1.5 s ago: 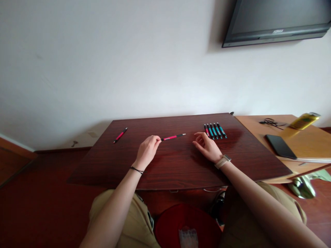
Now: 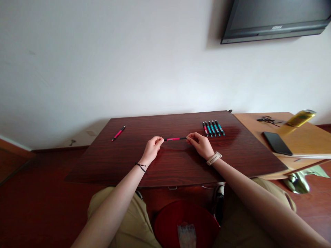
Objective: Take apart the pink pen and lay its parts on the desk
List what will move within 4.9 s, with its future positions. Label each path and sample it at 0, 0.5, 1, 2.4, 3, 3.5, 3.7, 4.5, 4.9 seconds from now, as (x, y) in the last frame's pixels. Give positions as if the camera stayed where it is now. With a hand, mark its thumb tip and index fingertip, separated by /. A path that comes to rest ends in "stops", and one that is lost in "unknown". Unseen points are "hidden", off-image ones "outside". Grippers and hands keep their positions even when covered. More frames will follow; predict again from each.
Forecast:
pink pen barrel: (173, 139) (173, 138) (173, 138) (173, 139) (172, 138) (171, 139) (168, 138) (161, 136) (162, 137)
left hand: (163, 140)/(163, 142) (162, 138)/(163, 139) (163, 139)/(162, 141) (162, 138)/(161, 144) (162, 138)/(161, 144) (161, 137)/(158, 144) (159, 136)/(157, 143) (151, 134)/(148, 142) (153, 135)/(150, 142)

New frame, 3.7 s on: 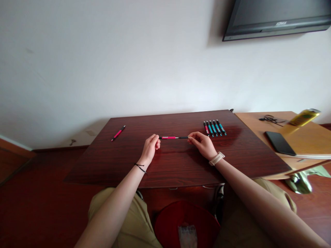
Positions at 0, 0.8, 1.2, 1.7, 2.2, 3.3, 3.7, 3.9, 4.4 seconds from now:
pink pen barrel: (169, 138) (161, 135) (162, 136) (163, 136) (163, 137) (173, 138) (175, 139) (176, 142) (178, 142)
left hand: (159, 136)/(157, 143) (151, 134)/(148, 142) (153, 134)/(150, 142) (154, 135)/(150, 142) (154, 134)/(150, 142) (165, 140)/(165, 144) (167, 142)/(167, 146) (170, 145)/(170, 148) (171, 147)/(171, 149)

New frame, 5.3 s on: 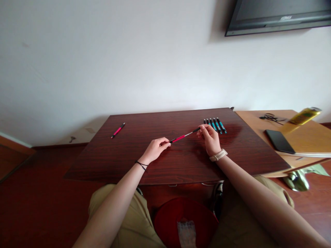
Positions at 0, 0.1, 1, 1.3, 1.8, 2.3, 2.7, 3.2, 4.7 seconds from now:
pink pen barrel: (178, 139) (178, 139) (177, 137) (177, 136) (178, 138) (177, 137) (168, 132) (149, 132) (147, 134)
black pen grip section: (196, 130) (196, 130) (201, 131) (193, 137) (192, 139) (196, 136) (199, 134) (199, 135) (190, 143)
thin white ink refill: (189, 134) (189, 134) (189, 131) (188, 130) (188, 134) (190, 132) (191, 130) (189, 132) (182, 141)
left hand: (171, 144)/(170, 146) (171, 144)/(170, 147) (170, 143)/(170, 146) (170, 142)/(170, 145) (170, 143)/(170, 146) (170, 143)/(170, 145) (162, 139)/(163, 141) (143, 136)/(143, 138) (170, 145)/(170, 145)
right hand: (202, 126)/(199, 129) (202, 126)/(200, 129) (206, 125)/(204, 128) (194, 132)/(193, 131) (193, 133)/(193, 134) (197, 129)/(198, 131) (201, 127)/(200, 130) (200, 128)/(200, 131) (190, 137)/(191, 138)

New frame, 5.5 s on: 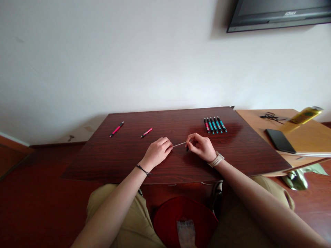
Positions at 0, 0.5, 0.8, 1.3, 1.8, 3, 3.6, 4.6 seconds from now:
black pen grip section: (188, 147) (188, 146) (182, 147) (171, 143) (170, 141) hidden hidden (171, 142)
thin white ink refill: (179, 145) (167, 135) (158, 134) (148, 133) (147, 134) (152, 136) stops
left hand: (172, 147)/(172, 148) (162, 141)/(162, 143) (158, 139)/(158, 142) (153, 138)/(154, 140) (154, 138)/(154, 141) (156, 140)/(156, 143) (156, 140)/(157, 143) (162, 144)/(161, 147)
right hand: (187, 144)/(188, 143) (187, 142)/(189, 142) (182, 146)/(183, 146) (170, 141)/(172, 141) (169, 139)/(171, 140) (172, 140)/(170, 141) (170, 139)/(168, 141) (171, 137)/(164, 134)

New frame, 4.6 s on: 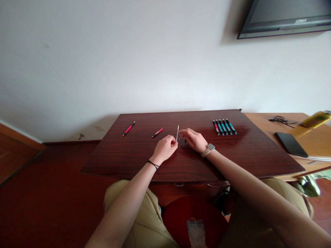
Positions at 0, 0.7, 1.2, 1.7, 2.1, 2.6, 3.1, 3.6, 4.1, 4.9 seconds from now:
black pen grip section: (186, 141) (202, 139) hidden hidden hidden hidden (193, 142) stops
thin white ink refill: (177, 134) (201, 135) (209, 138) (212, 138) (211, 137) (216, 131) stops
left hand: (176, 143)/(175, 145) (179, 142)/(177, 145) (179, 141)/(177, 145) (179, 141)/(178, 145) (179, 142)/(178, 145) (179, 141)/(179, 144) (192, 145)/(190, 145) (187, 142)/(186, 142) (187, 142)/(185, 143) (189, 143)/(186, 146)
right hand: (186, 136)/(179, 133) (201, 133)/(196, 132) (205, 137)/(201, 138) (206, 137)/(201, 138) (206, 137)/(201, 138) (208, 131)/(204, 131) (195, 140)/(195, 135) (198, 142)/(197, 141) stops

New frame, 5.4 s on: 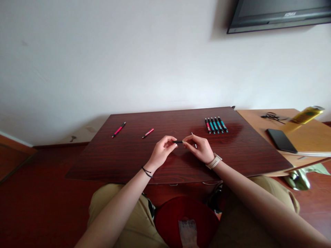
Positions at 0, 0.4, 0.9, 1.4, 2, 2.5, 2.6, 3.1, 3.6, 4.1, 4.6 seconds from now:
black pen grip section: (178, 142) (179, 144) (179, 143) (174, 143) (160, 134) (161, 133) (161, 134) (168, 137) (176, 142) (187, 136) (184, 137)
small metal pen tip: hidden hidden hidden (181, 145) (177, 139) (173, 139) stops
left hand: (177, 145)/(175, 141) (176, 145)/(175, 147) (176, 144)/(176, 147) (172, 140)/(172, 151) (158, 132)/(160, 141) (159, 132)/(161, 141) (159, 133)/(161, 142) (169, 137)/(170, 141) (179, 145)/(179, 147) (180, 145)/(181, 149) (180, 146)/(181, 150)
right hand: (184, 144)/(184, 143) (183, 146)/(182, 145) (183, 146)/(182, 144) (183, 147)/(182, 145) (180, 140)/(178, 140) (175, 139)/(173, 139) (174, 139)/(172, 139) (178, 145)/(174, 133) (177, 153)/(175, 141) (187, 141)/(188, 133) (185, 142)/(185, 135)

